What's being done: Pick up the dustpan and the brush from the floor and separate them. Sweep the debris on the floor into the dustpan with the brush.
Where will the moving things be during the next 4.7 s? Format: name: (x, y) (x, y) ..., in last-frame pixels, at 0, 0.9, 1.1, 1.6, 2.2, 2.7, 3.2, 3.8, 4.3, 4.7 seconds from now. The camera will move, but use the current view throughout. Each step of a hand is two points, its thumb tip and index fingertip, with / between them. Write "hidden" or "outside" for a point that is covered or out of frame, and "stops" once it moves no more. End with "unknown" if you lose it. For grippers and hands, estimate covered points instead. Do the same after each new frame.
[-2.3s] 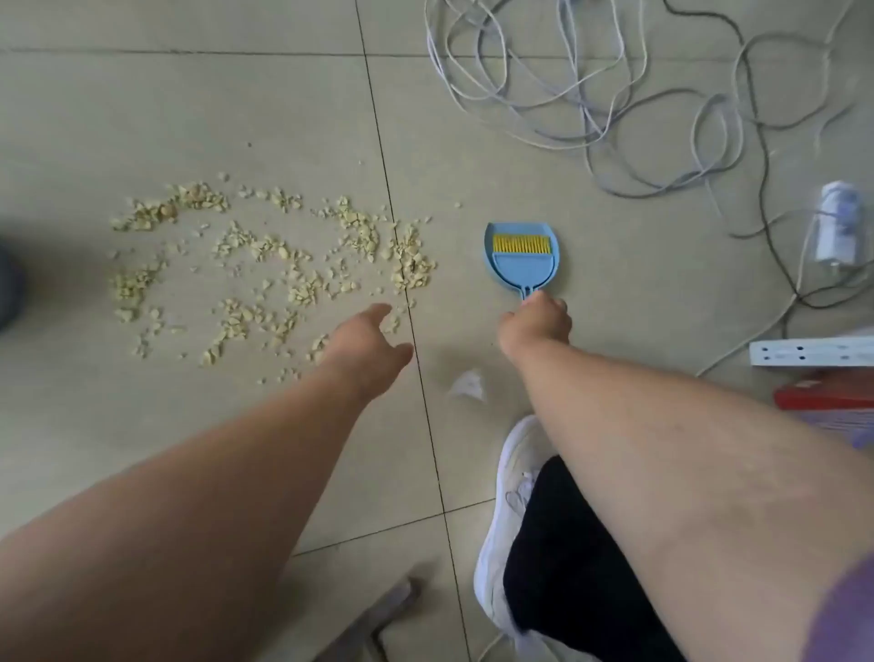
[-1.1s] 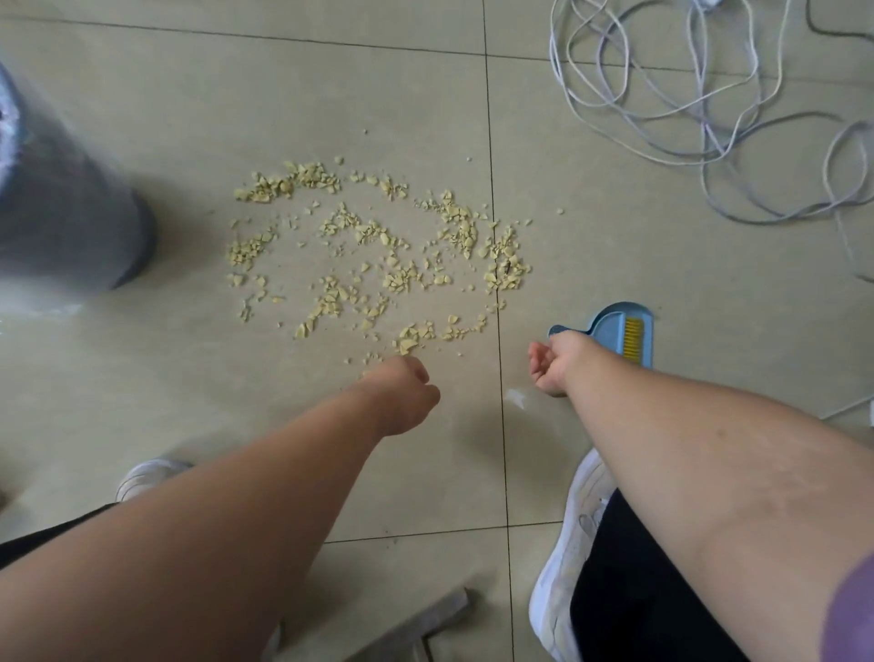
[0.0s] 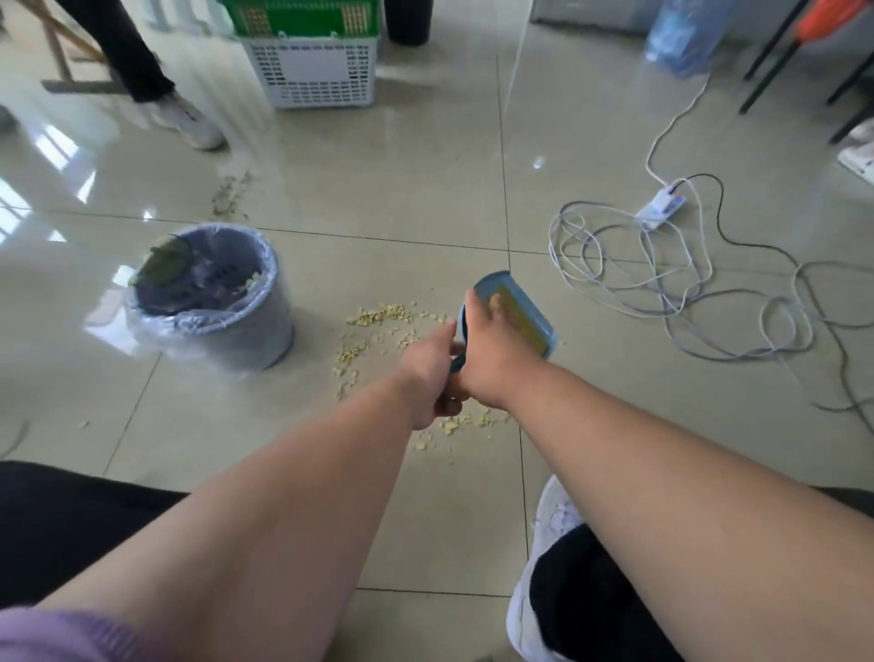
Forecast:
small blue dustpan: (508, 314) (391, 363) (372, 389) (339, 429) (323, 486) (322, 483) (327, 484) (324, 469) (301, 449) (297, 424)
blue hand brush with yellow bristles: (516, 318) (397, 357) (381, 386) (430, 436) (425, 471) (430, 419) (442, 465) (424, 430) (361, 434) (411, 390)
pale yellow flaky debris: (396, 348) (396, 348) (396, 348) (396, 348) (396, 348) (425, 353) (428, 358) (423, 353) (417, 355) (419, 344)
left hand: (454, 327)/(472, 358) (388, 390)/(400, 389) (365, 411)/(376, 416) (323, 445)/(326, 459) (285, 501)/(288, 513) (282, 501)/(289, 510) (288, 501)/(289, 514) (286, 504)/(294, 508) (268, 477)/(273, 484) (261, 448)/(267, 458)
right hand: (447, 381)/(473, 296) (367, 416)/(394, 351) (382, 427)/(369, 403) (453, 443)/(448, 442) (444, 454)/(442, 456) (455, 407)/(450, 411) (466, 448)/(463, 446) (450, 427)/(448, 427) (378, 422)/(387, 425) (428, 381)/(439, 393)

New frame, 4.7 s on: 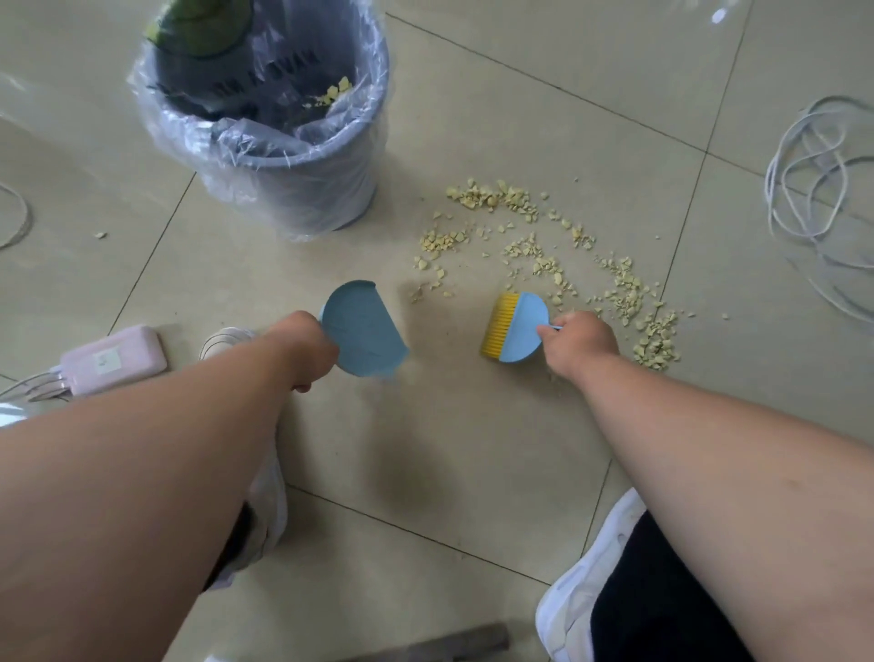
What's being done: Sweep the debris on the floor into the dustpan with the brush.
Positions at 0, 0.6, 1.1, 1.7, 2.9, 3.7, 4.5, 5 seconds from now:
small blue dustpan: (363, 330) (353, 317) (351, 314) (359, 286) (358, 281) (378, 263) (415, 275) (403, 253)
blue hand brush with yellow bristles: (516, 328) (410, 289) (496, 299) (441, 266) (454, 242) (501, 215) (536, 244) (462, 206)
pale yellow flaky debris: (549, 268) (544, 255) (540, 241) (543, 231) (544, 225) (543, 271) (571, 272) (546, 260)
left hand: (314, 350)/(318, 364) (310, 347)/(318, 354) (306, 343)/(312, 351) (328, 326)/(330, 340) (329, 318)/(332, 333) (352, 297)/(352, 307) (381, 312)/(389, 318) (389, 296)/(382, 297)
right hand: (543, 325)/(552, 344) (441, 295)/(445, 305) (531, 306)/(540, 323) (471, 269)/(474, 285) (487, 242)/(489, 256) (533, 216)/(538, 229) (572, 249)/(569, 256) (487, 215)/(488, 216)

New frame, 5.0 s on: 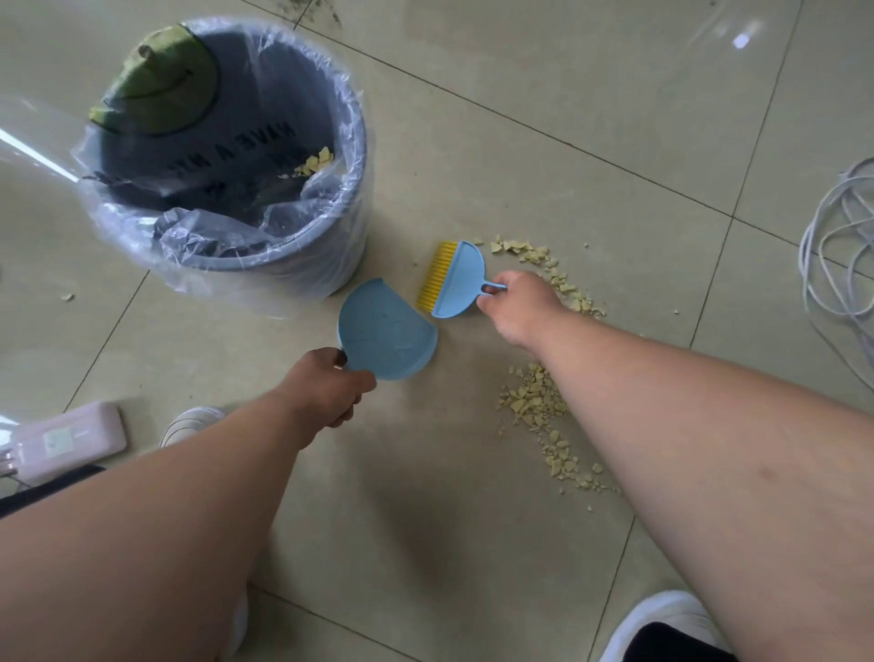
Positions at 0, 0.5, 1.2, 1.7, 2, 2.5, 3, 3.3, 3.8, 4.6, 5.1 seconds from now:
small blue dustpan: (385, 332) (376, 341) (414, 367) (449, 357) (461, 325) (441, 327) (433, 370) (473, 352) (472, 331) (484, 341) (492, 373)
blue hand brush with yellow bristles: (453, 280) (488, 243) (599, 340) (626, 286) (619, 249) (593, 290) (601, 354) (726, 298) (685, 317) (789, 387) (694, 390)
pale yellow flaky debris: (539, 379) (548, 384) (561, 397) (578, 393) (574, 386) (561, 392) (560, 403) (595, 398) (591, 395) (581, 395) (585, 398)
left hand: (367, 382)/(360, 380) (353, 390)/(348, 388) (392, 416)/(387, 414) (419, 407)/(413, 407) (435, 373)/(428, 374) (415, 377)/(409, 377) (403, 420)/(398, 419) (442, 403)/(433, 404) (426, 360)/(421, 374) (450, 361)/(443, 325) (454, 384)/(460, 339)
right hand: (481, 292)/(482, 291) (510, 263)/(524, 271) (616, 390)/(604, 381) (628, 311)/(623, 326) (616, 274)/(609, 293) (595, 328)/(583, 330) (613, 385)/(602, 388) (739, 335)/(725, 351) (695, 337)/(706, 339) (802, 419)/(802, 404) (704, 416)/(700, 400)

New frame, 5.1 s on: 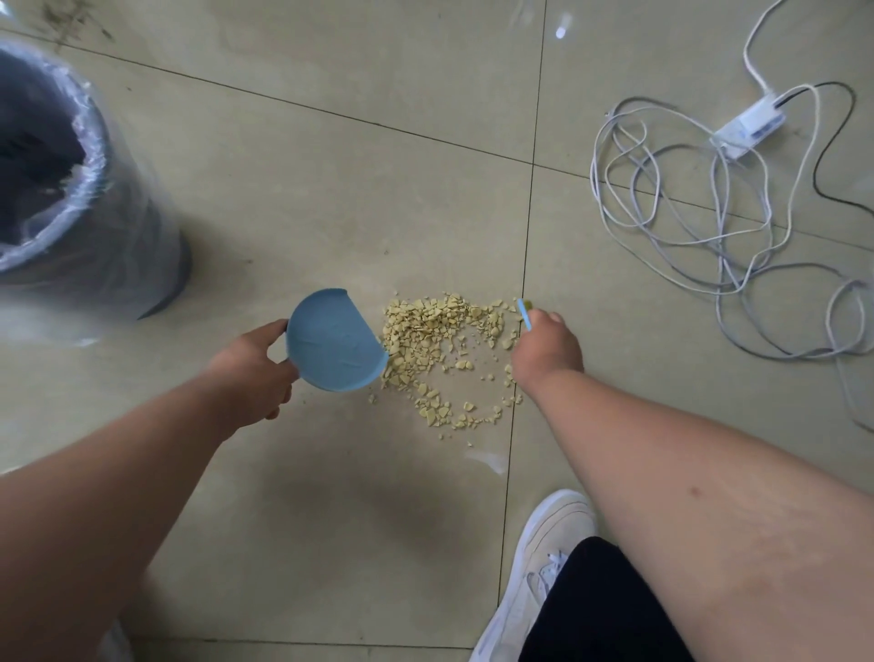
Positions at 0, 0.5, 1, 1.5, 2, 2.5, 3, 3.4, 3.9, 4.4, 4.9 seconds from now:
small blue dustpan: (335, 341) (314, 354) (308, 376) (300, 387) (300, 411) (287, 412) (289, 417) (290, 422) (289, 422) (282, 442) (279, 444)
blue hand brush with yellow bristles: (524, 313) (532, 303) (503, 355) (517, 339) (482, 410) (476, 382) (444, 429) (442, 426) (439, 410) (389, 418) (498, 465)
pale yellow flaky debris: (441, 347) (434, 346) (430, 346) (426, 351) (424, 352) stops
left hand: (294, 360)/(296, 317) (269, 376)/(276, 333) (267, 392)/(269, 349) (255, 406)/(266, 362) (240, 435)/(259, 379) (221, 440)/(243, 382) (229, 438)/(244, 382) (230, 442)/(249, 387) (228, 441)/(247, 386) (219, 455)/(247, 403) (213, 457)/(242, 403)
right hand: (535, 332)/(533, 321) (546, 326)/(543, 315) (513, 378)/(513, 354) (532, 358)/(529, 354) (485, 410)/(488, 405) (493, 380)/(497, 377) (462, 411)/(456, 407) (459, 410)/(453, 404) (458, 392)/(451, 392) (406, 399)/(401, 395) (504, 438)/(492, 440)

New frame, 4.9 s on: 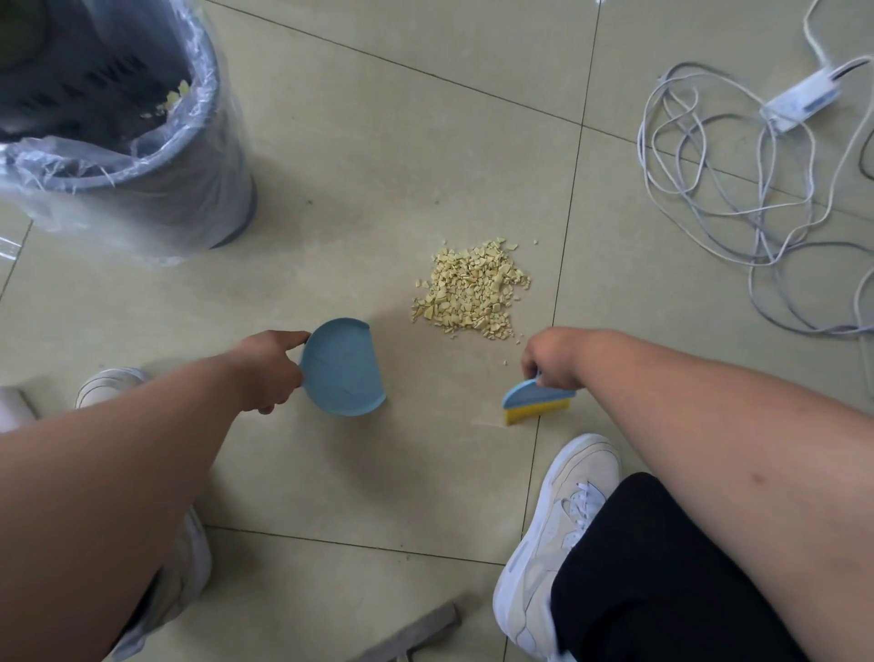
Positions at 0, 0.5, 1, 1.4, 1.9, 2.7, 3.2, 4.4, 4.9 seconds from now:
small blue dustpan: (341, 367) (344, 365) (338, 365) (336, 364) (336, 361) (354, 327) (362, 322) stops
blue hand brush with yellow bristles: (537, 401) (516, 328) (447, 353) (426, 317) (425, 295) (500, 229) (562, 205) (597, 222) (542, 203)
pale yellow flaky debris: (471, 289) (472, 286) (471, 280) (477, 275) (479, 267) (478, 291) stops
left hand: (287, 371)/(308, 329) (291, 371)/(308, 329) (283, 373)/(302, 331) (281, 372)/(298, 331) (286, 370)/(301, 328) (306, 338)/(319, 300) (322, 330)/(329, 294) stops
right hand: (544, 377)/(531, 380) (536, 318)/(527, 315) (467, 340)/(463, 335) (444, 311)/(443, 306) (450, 290)/(453, 287) (530, 238)/(517, 242) (582, 220)/(578, 227) (625, 202)/(624, 214) (555, 191)/(563, 212)

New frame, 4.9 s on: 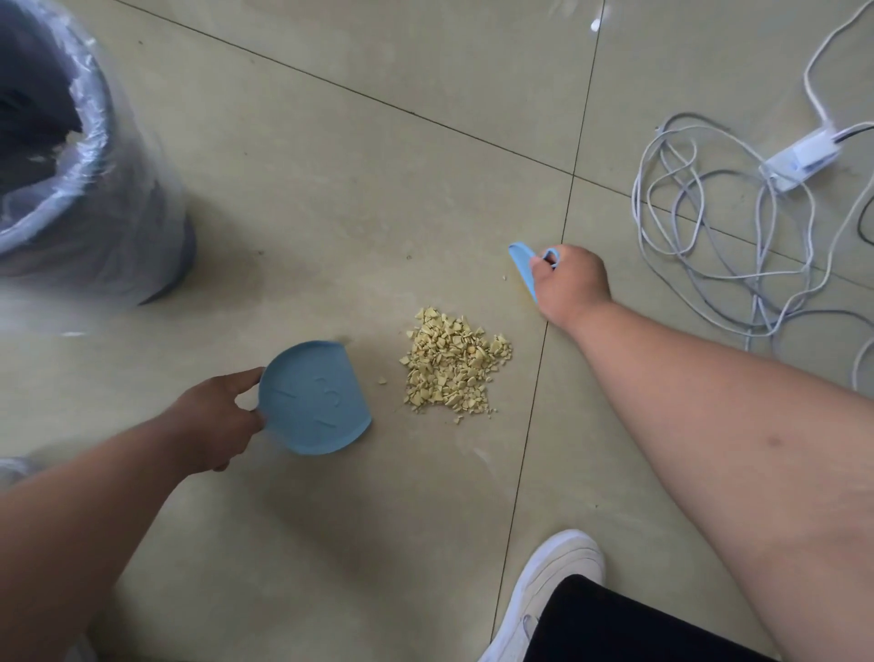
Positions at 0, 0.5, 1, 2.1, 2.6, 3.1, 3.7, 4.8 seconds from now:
blue hand brush with yellow bristles: (524, 270) (469, 296) (419, 302) (451, 326) (478, 317) (394, 369) (517, 323) (494, 334)
pale yellow flaky debris: (453, 363) (450, 362) (443, 367) (443, 386) (447, 386) (430, 402) (447, 384) (445, 386)
left hand: (257, 411)/(273, 361) (256, 409)/(273, 361) (254, 411)/(266, 362) (244, 420)/(256, 369) (243, 420)/(258, 366) (252, 414)/(270, 361) (258, 405)/(278, 353) (261, 407)/(281, 356)
right hand: (540, 258)/(548, 282) (484, 265)/(500, 287) (437, 309)/(435, 313) (469, 330)/(470, 337) (494, 313)/(491, 317) (417, 378)/(415, 375) (528, 337)/(535, 343) (504, 346)/(509, 338)

